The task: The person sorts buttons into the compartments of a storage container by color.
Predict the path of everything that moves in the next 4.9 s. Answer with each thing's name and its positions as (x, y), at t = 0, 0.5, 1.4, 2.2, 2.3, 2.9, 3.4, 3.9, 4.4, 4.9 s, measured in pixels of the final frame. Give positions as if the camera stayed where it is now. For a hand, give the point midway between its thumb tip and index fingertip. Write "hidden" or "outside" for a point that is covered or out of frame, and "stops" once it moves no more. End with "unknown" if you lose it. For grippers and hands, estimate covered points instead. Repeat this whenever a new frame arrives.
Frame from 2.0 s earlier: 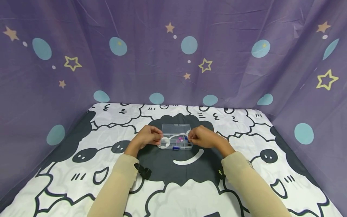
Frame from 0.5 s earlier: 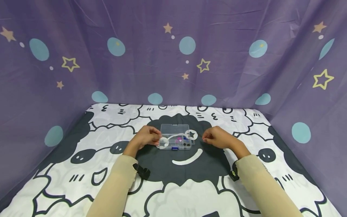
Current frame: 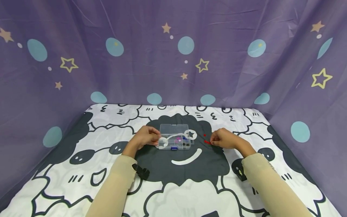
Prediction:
black button: hidden hidden (212, 144) (210, 140) (209, 140) (203, 139) (197, 139) (189, 142) stops
right hand: (208, 144) (209, 145) (210, 144) (208, 139) (207, 139) (201, 139) (195, 140) (187, 142) (185, 141) (192, 141)

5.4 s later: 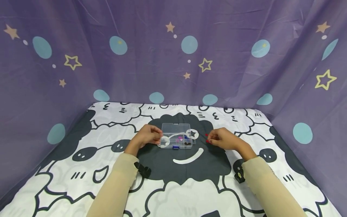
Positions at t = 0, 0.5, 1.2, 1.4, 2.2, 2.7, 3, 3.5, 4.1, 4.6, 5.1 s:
green button: hidden (219, 145) (218, 145) (218, 145) (220, 143) (215, 141) (210, 139) (204, 138) (191, 137) (184, 138) (182, 141)
right hand: (205, 142) (217, 146) (216, 147) (216, 147) (218, 144) (213, 141) (208, 140) (201, 138) (190, 137) (182, 139) (179, 140)

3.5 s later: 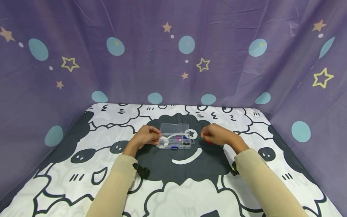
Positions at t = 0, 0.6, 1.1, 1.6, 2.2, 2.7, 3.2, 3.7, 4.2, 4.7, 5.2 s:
green button: (202, 138) (190, 137) (183, 139) (180, 142) stops
right hand: (199, 138) (188, 137) (180, 139) (177, 141) (187, 139) (200, 142) (209, 146) (205, 147) (205, 144) (206, 144) (208, 141)

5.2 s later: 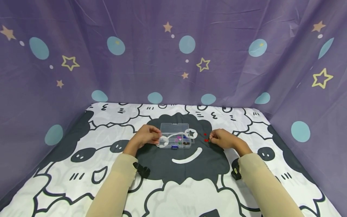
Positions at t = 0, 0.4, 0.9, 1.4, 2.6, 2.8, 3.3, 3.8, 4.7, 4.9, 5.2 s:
green button: (210, 140) (211, 136) (207, 135) (201, 134) (181, 140) (180, 143) stops
right hand: (208, 141) (208, 137) (204, 134) (197, 135) (178, 139) (178, 137) (192, 135) (204, 134) (209, 141) stops

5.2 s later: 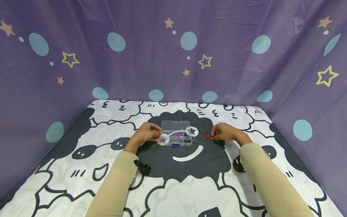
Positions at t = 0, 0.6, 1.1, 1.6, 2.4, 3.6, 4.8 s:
green button: (213, 137) (214, 136) (215, 135) (211, 132) (198, 132) (182, 139) (181, 141)
right hand: (210, 139) (211, 137) (212, 136) (208, 132) (194, 132) (178, 137) (199, 131)

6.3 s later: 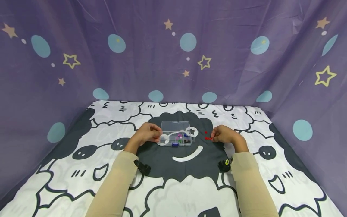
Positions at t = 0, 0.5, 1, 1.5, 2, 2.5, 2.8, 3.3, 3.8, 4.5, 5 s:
red button: (211, 139) (212, 138) (212, 137) (210, 134) (207, 132) (200, 130) (194, 131) (185, 133) (178, 136) (173, 140) (173, 140)
right hand: (209, 140) (210, 139) (210, 138) (208, 136) (204, 132) (196, 131) (191, 131) (182, 133) (175, 135) (171, 138) (178, 133)

